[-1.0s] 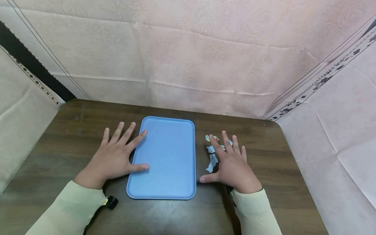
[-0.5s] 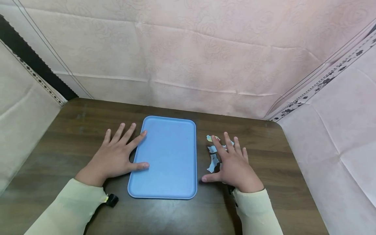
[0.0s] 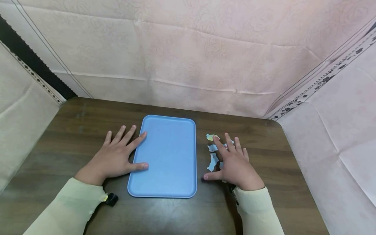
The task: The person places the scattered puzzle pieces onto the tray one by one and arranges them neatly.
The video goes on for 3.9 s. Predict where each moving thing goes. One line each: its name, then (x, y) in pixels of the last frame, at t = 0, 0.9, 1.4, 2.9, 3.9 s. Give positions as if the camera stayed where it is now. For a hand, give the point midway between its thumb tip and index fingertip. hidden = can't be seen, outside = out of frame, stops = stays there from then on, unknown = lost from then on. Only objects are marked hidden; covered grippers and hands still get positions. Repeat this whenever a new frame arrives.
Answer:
long light blue puzzle piece: (213, 161) (213, 161) (213, 161) (211, 160) (194, 147)

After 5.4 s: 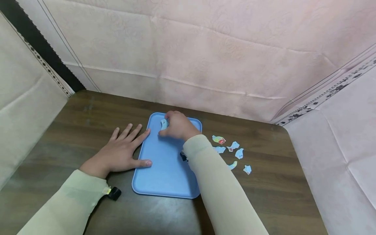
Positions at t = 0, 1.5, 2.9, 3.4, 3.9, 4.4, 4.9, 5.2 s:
right hand: (161, 126) (177, 120) (235, 154) (231, 164) (229, 168) stops

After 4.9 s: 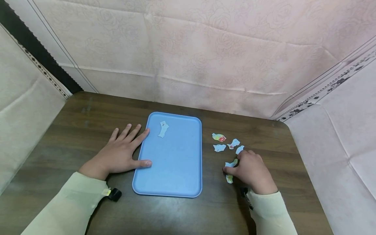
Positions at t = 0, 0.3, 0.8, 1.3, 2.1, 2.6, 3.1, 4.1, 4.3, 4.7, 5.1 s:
curved blue and yellow puzzle piece: (232, 164) (232, 164) (232, 164) (232, 159) (207, 140) (192, 134) (180, 131) (172, 129) stops
right hand: (229, 169) (231, 169) (233, 169) (230, 161) (206, 142) (191, 133) (179, 129) (172, 130) (172, 130) (175, 125) (192, 119)

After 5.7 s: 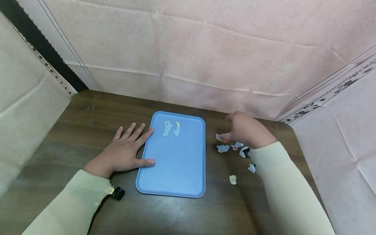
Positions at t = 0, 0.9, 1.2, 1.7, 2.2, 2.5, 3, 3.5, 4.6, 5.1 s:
blue puzzle piece with red spot: (237, 146) (237, 146) (238, 145) (238, 145) (238, 144) (239, 142) (233, 137) (221, 131) (195, 128) (188, 128)
right hand: (223, 130) (236, 145) (237, 149) (237, 148) (240, 149) (239, 145) (232, 140) (222, 134) (195, 129) (188, 130)

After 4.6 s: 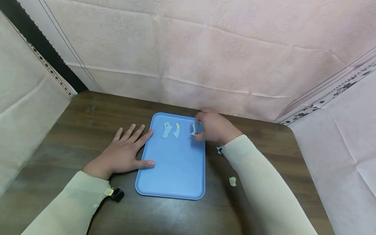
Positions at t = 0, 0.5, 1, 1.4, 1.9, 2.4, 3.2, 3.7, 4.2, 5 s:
blue puzzle piece with red spot: (194, 129) (188, 130) stops
right hand: (195, 130) (188, 132) (185, 133) (185, 133) (184, 133) (194, 127) (216, 130) (229, 144) (223, 152) (222, 157)

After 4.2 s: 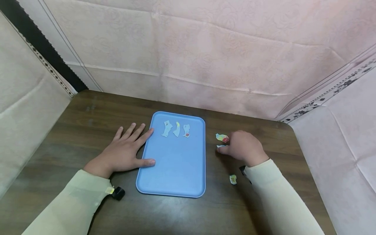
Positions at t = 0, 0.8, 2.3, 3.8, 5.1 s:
wide light blue puzzle piece: (222, 148) (223, 147) (222, 147) (216, 139) (196, 128)
right hand: (224, 151) (223, 155) (223, 155) (216, 142) (196, 129)

